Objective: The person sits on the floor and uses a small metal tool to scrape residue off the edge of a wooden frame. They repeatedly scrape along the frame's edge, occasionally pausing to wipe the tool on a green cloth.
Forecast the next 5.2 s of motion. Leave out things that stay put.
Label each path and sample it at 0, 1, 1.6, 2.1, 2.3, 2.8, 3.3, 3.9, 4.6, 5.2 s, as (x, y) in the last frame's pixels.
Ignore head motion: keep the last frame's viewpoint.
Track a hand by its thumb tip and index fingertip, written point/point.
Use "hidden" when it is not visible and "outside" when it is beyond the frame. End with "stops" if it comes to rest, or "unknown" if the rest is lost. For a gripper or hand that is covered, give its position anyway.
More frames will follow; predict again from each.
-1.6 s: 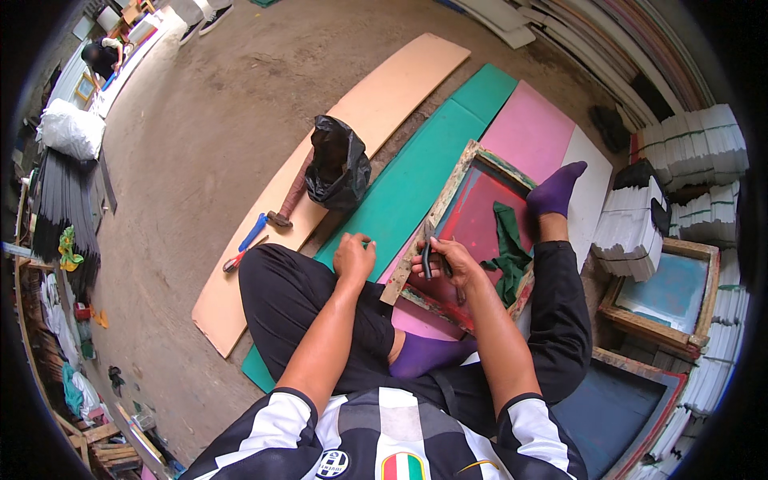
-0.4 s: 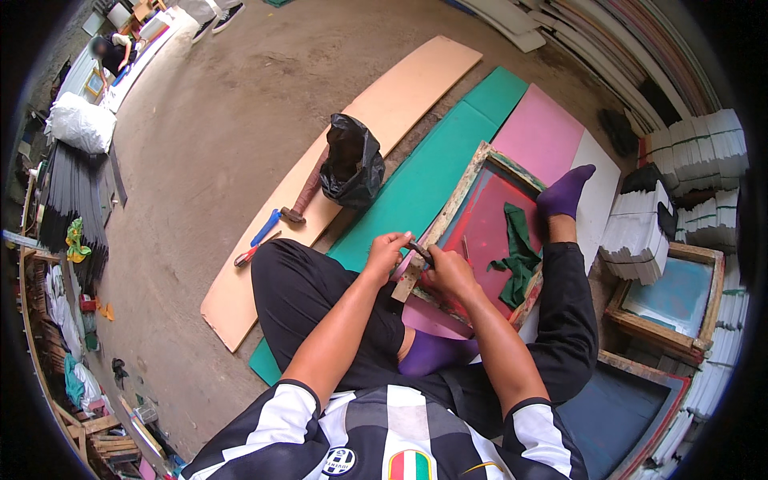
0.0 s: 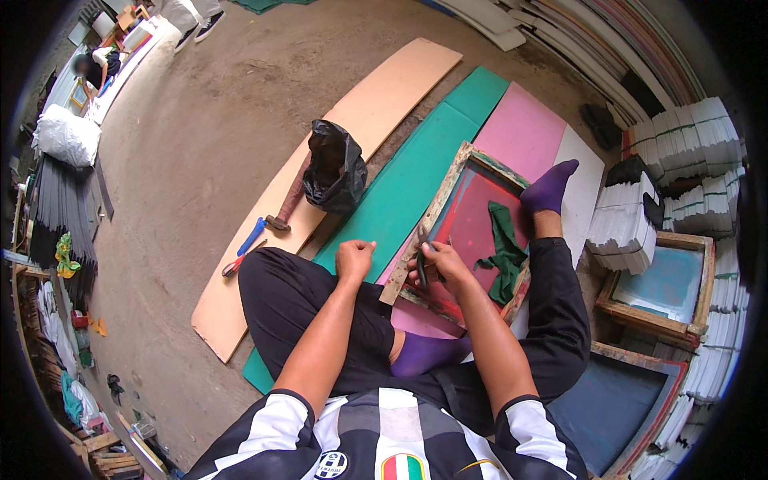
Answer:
black-handled metal pliers: (422, 254) (429, 239) (396, 261) (426, 242) (424, 239) (431, 232) (413, 248) (424, 250) (435, 236) (425, 238)
left hand: (375, 244)/(369, 250) (370, 243)/(361, 246) (381, 243)/(381, 249) (362, 251)/(357, 251) (362, 251)/(357, 250) (367, 244)/(361, 245) (389, 234)/(392, 240) (372, 248)/(366, 250) (387, 249)/(380, 248) (392, 238)/(391, 244)
right hand: (422, 245)/(415, 249) (431, 253)/(435, 244) (400, 271)/(406, 264) (431, 227)/(416, 234) (430, 225)/(415, 232) (426, 251)/(427, 249) (425, 264)/(425, 255) (428, 243)/(418, 249) (424, 237)/(426, 238) (428, 253)/(429, 242)

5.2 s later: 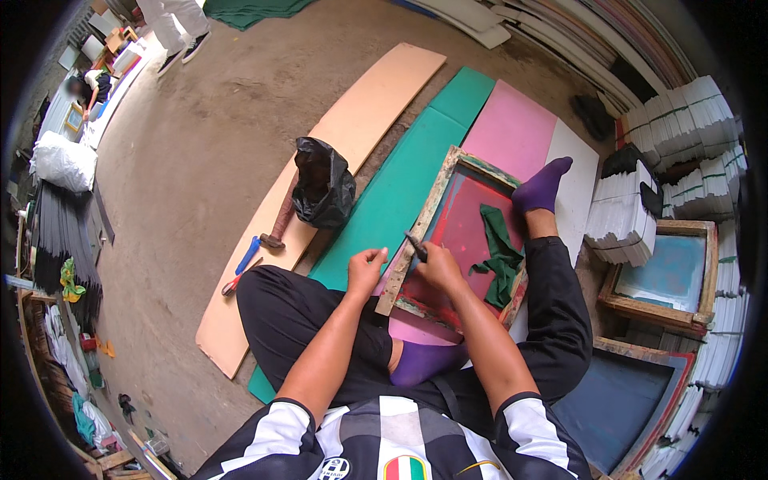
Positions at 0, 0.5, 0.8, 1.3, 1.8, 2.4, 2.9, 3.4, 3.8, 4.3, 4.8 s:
black-handled metal pliers: (419, 247) (401, 265) (423, 244) (427, 238) (421, 235) (400, 260) (422, 238) (432, 228) (418, 238) (391, 268) (417, 246)
left hand: (385, 249)/(385, 255) (381, 248)/(381, 255) (364, 258)/(356, 262) (364, 256)/(356, 255) (374, 247)/(370, 252) (359, 257)/(355, 261) (366, 262)/(352, 266) (369, 257)/(358, 263) (377, 249)/(375, 256) (372, 251)/(373, 254) (354, 258)/(349, 263)
right hand: (422, 261)/(423, 250) (401, 275)/(408, 273) (429, 230)/(414, 239) (416, 239)/(415, 243) (426, 250)/(428, 245) (394, 265)/(397, 270) (428, 225)/(414, 231) (422, 246)/(424, 244) (423, 257)/(425, 247) (391, 277)/(399, 271) (417, 238)/(409, 247)

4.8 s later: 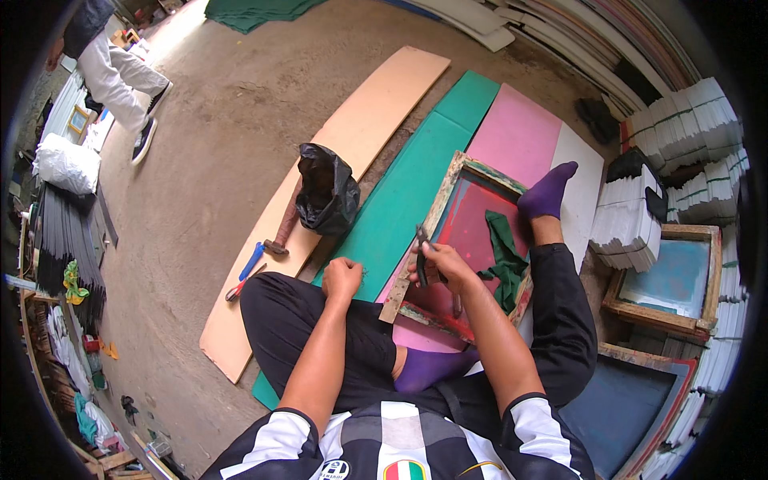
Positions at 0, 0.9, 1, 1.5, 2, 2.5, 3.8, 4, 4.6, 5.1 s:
black-handled metal pliers: (422, 252) (438, 228) (437, 228) (399, 266) (420, 256) (434, 236) (402, 273) (402, 272) (436, 228) (443, 221)
left hand: (359, 263)/(353, 269) (371, 260)/(359, 268) (372, 260)/(361, 268) (379, 249)/(384, 256) (367, 265)/(360, 270) (394, 271)/(385, 271) (384, 254)/(388, 260) (381, 253)/(384, 258) (401, 264)/(394, 254) (405, 271)/(400, 261)
right hand: (422, 243)/(414, 253) (433, 247)/(435, 245) (436, 247)/(438, 242) (409, 285)/(411, 272) (416, 253)/(412, 263) (438, 220)/(422, 229) (404, 284)/(412, 278) (399, 280)/(405, 283) (442, 212)/(428, 220) (431, 230)/(435, 230)

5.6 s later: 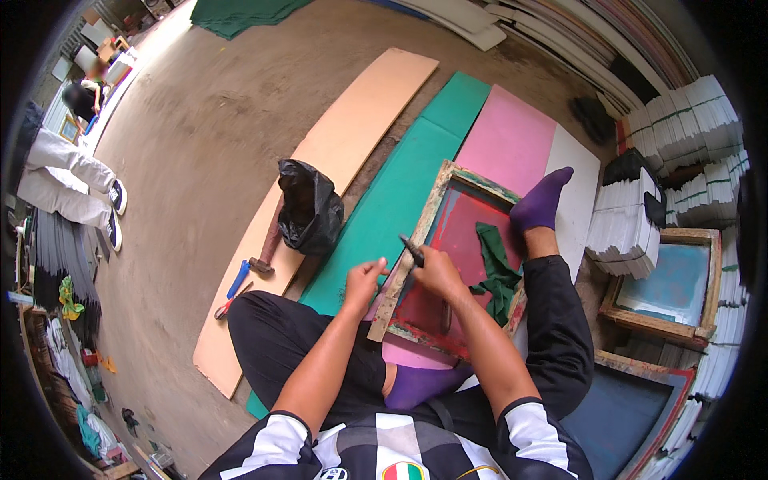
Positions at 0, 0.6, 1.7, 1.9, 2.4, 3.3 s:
black-handled metal pliers: (413, 251) (402, 267) (433, 223) (428, 231) (395, 278) (428, 231)
left hand: (385, 262)/(386, 264) (358, 269)/(353, 273) (396, 293)/(388, 284) (395, 287)/(387, 282) (376, 263)/(378, 265) (397, 289)/(383, 281)
right hand: (420, 268)/(420, 258) (396, 268)/(397, 274) (433, 244)/(437, 235) (431, 248)/(434, 237) (400, 288)/(407, 281) (434, 215)/(419, 222)

